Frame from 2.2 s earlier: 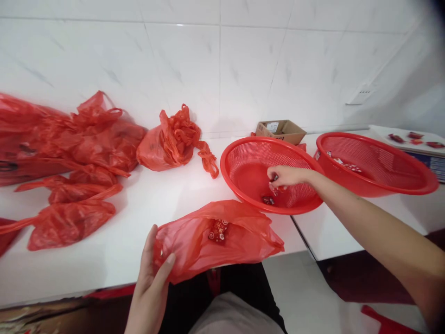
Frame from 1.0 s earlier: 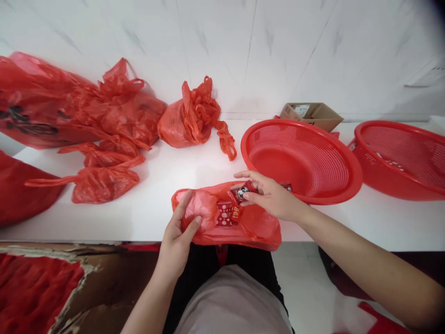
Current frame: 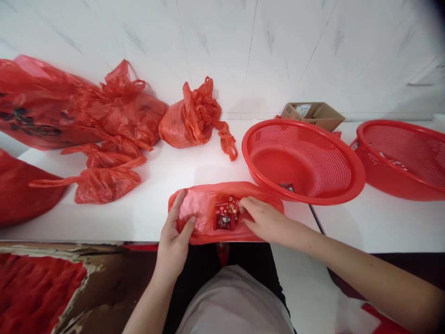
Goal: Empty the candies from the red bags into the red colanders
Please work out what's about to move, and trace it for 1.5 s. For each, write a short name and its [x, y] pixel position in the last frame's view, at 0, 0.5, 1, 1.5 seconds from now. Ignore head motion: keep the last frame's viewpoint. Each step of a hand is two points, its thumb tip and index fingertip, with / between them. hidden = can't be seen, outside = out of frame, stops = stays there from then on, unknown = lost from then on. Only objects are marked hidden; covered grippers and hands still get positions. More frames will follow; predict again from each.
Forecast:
handful of red and black wrapped candies: [224, 218] [224, 218] [225, 212] [229, 210]
right hand: [247, 219]/[240, 216] [264, 203]/[251, 195] [225, 219]/[226, 211] [235, 215]/[229, 208]

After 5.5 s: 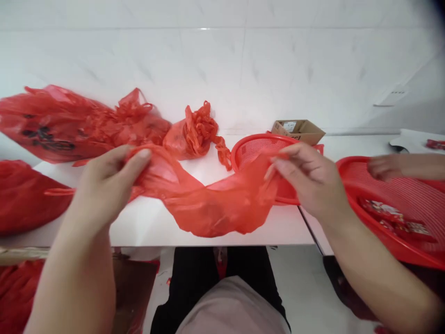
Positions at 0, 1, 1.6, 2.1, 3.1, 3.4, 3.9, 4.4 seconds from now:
red plastic bag: [212, 204] [180, 237] [186, 226] [186, 215] [173, 214] [183, 216] [190, 216] outside
left hand: [148, 159]/[142, 173] [217, 202]/[218, 205] [192, 212]/[203, 214] [171, 194]/[187, 182] [139, 201]/[140, 186] [177, 217]/[183, 201] [179, 208]/[180, 206] outside/[0, 232]
right hand: [290, 156]/[288, 156] [179, 191]/[166, 190] [200, 183]/[186, 174] [187, 187]/[188, 196] [212, 177]/[212, 171] [191, 212]/[187, 198] [197, 200]/[197, 203] [197, 204]/[203, 204]

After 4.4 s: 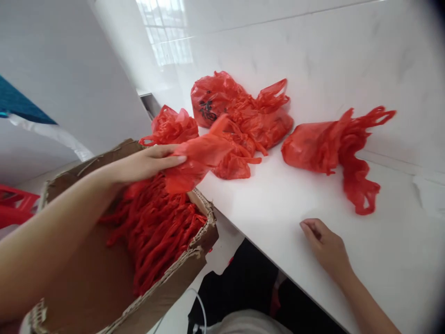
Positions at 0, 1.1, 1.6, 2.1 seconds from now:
small tied red bag: [232, 168] [232, 168] [232, 168] [171, 143]
small tied red bag: [240, 145] [240, 145] [240, 145] [231, 148]

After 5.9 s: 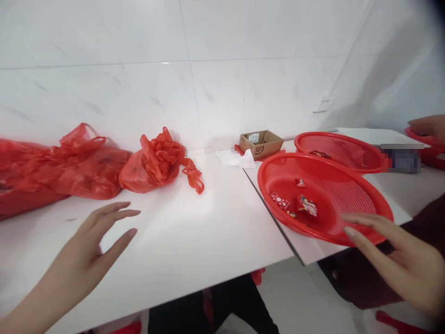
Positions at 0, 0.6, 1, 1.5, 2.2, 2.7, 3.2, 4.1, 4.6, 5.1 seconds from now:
red plastic bag: [193, 175] [191, 177] [197, 234] [197, 235] [198, 244] [199, 244] [184, 252] [202, 250] [200, 250] [223, 242]
red dotted and white snack packets: [299, 204] [299, 204] [299, 204] [299, 204] [299, 204] [299, 204] [299, 204] [276, 191] [265, 185] [204, 221]
left hand: [138, 229]/[141, 213] [183, 217]/[183, 210] [191, 228]/[185, 238] [172, 245]/[171, 252] [167, 250]/[170, 245] [158, 249]/[158, 250] [124, 242]/[142, 246] [175, 243]/[173, 235] [172, 245]/[172, 238] [187, 234]/[186, 221]
right hand: [349, 233]/[342, 220] [193, 190]/[189, 187] [201, 244]/[193, 245] [214, 219]/[214, 219] [202, 233]/[193, 227] [216, 212]/[216, 203] [218, 266]/[195, 242] unknown

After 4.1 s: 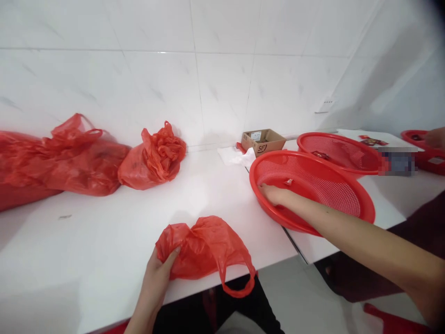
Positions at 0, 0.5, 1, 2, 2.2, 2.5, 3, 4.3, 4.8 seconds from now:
red plastic bag: [205, 249] [202, 249] [224, 242] [221, 227] [219, 230] [221, 236] [203, 236] [203, 241] [206, 241]
red dotted and white snack packets: [280, 191] [270, 184] [215, 221] [207, 249] [206, 249] [206, 232] hidden [225, 228] [225, 228]
left hand: [180, 242]/[176, 234] [177, 244]/[175, 237] [194, 233]/[191, 219] [196, 239]/[187, 227] [193, 238]/[183, 229] [204, 247]/[191, 226] [183, 247]/[175, 233] [177, 264]/[167, 247] [180, 260]/[168, 247]

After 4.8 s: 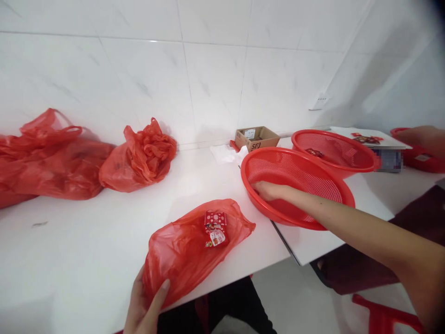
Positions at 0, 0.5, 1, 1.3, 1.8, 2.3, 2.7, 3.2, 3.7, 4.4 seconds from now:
red plastic bag: [195, 248] [195, 246] [197, 247] [191, 253] [198, 248] [191, 255] [197, 257] [192, 257] [196, 254] [196, 256]
small red and white wrapped candies: [268, 182] [264, 187] [257, 193] [202, 235] [191, 253] [191, 253] [184, 256] [194, 243] stops
left hand: [165, 271]/[154, 256] [168, 273]/[157, 256] [172, 273]/[164, 254] [166, 268]/[166, 250] [160, 284]/[155, 263] [146, 299]/[145, 298] [148, 303]/[148, 301] [145, 298]/[147, 293] [147, 295]/[151, 288] [151, 293]/[154, 281]

